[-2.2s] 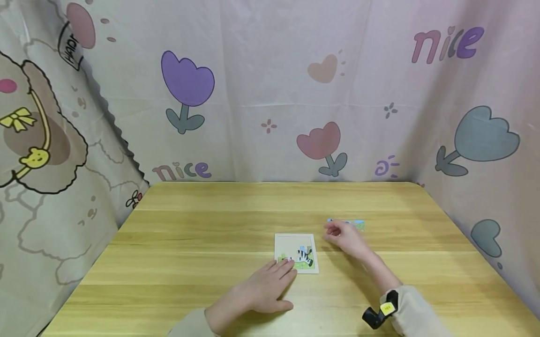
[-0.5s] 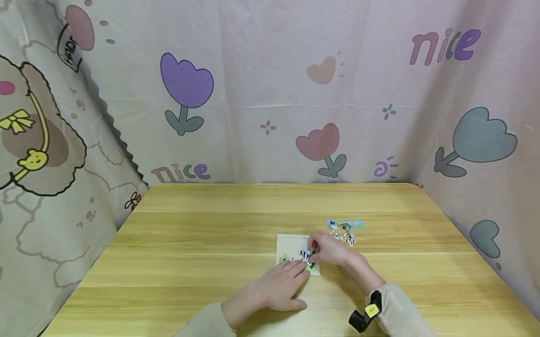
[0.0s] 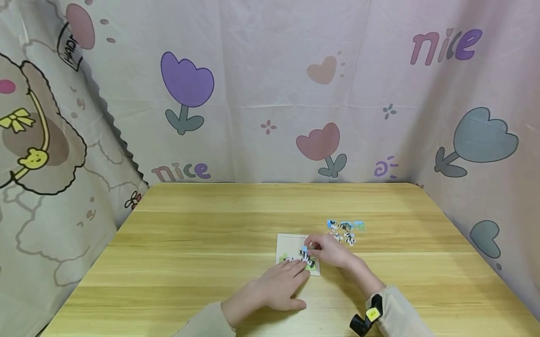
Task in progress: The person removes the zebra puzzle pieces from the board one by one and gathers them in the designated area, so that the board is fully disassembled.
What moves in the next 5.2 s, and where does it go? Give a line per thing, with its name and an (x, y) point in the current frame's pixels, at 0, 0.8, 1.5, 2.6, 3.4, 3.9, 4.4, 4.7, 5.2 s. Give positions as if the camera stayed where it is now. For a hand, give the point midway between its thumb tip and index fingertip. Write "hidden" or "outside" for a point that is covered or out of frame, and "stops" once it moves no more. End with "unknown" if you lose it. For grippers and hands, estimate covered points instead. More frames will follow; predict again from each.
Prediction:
blue zebra-striped puzzle piece: (307, 250) (326, 241) (369, 240) (364, 239) stops
right hand: (301, 253) (321, 242) (365, 240) (358, 230) (290, 253) (282, 262) stops

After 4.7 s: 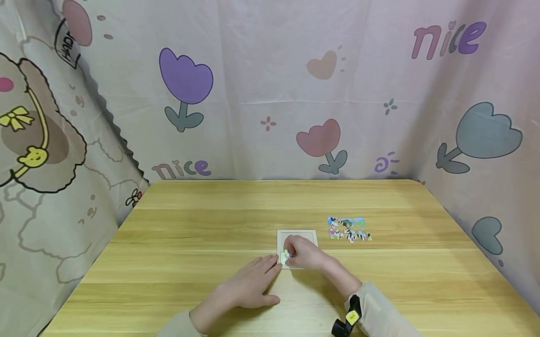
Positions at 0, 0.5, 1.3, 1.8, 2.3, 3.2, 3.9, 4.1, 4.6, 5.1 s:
green corner puzzle piece: (285, 256) (286, 255) (298, 249) (330, 251) (339, 255) (338, 248) stops
right hand: (281, 260) (281, 259) (295, 249) (326, 248) (334, 252) (335, 246) (299, 255) (298, 259) stops

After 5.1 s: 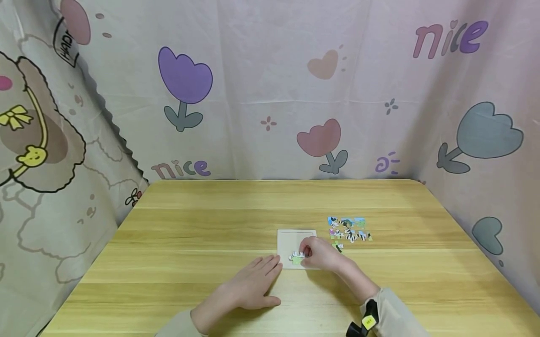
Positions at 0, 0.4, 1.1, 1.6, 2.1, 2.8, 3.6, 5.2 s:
green and white edge puzzle piece: (298, 257) (298, 257) (316, 249) (356, 244) (355, 248) (352, 247) hidden hidden
zebra hoof corner puzzle piece: (311, 258) (311, 258) (311, 258) (311, 258) (311, 258) (311, 258) (311, 258) (327, 255)
right hand: (297, 262) (298, 260) (316, 251) (352, 243) (353, 248) (353, 247) (314, 248) (323, 254)

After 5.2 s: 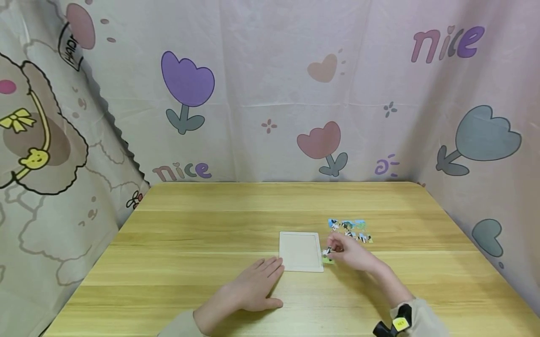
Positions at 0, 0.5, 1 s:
zebra hoof corner puzzle piece: (328, 256) (361, 252) (376, 252)
right hand: (324, 256) (356, 249) (370, 250)

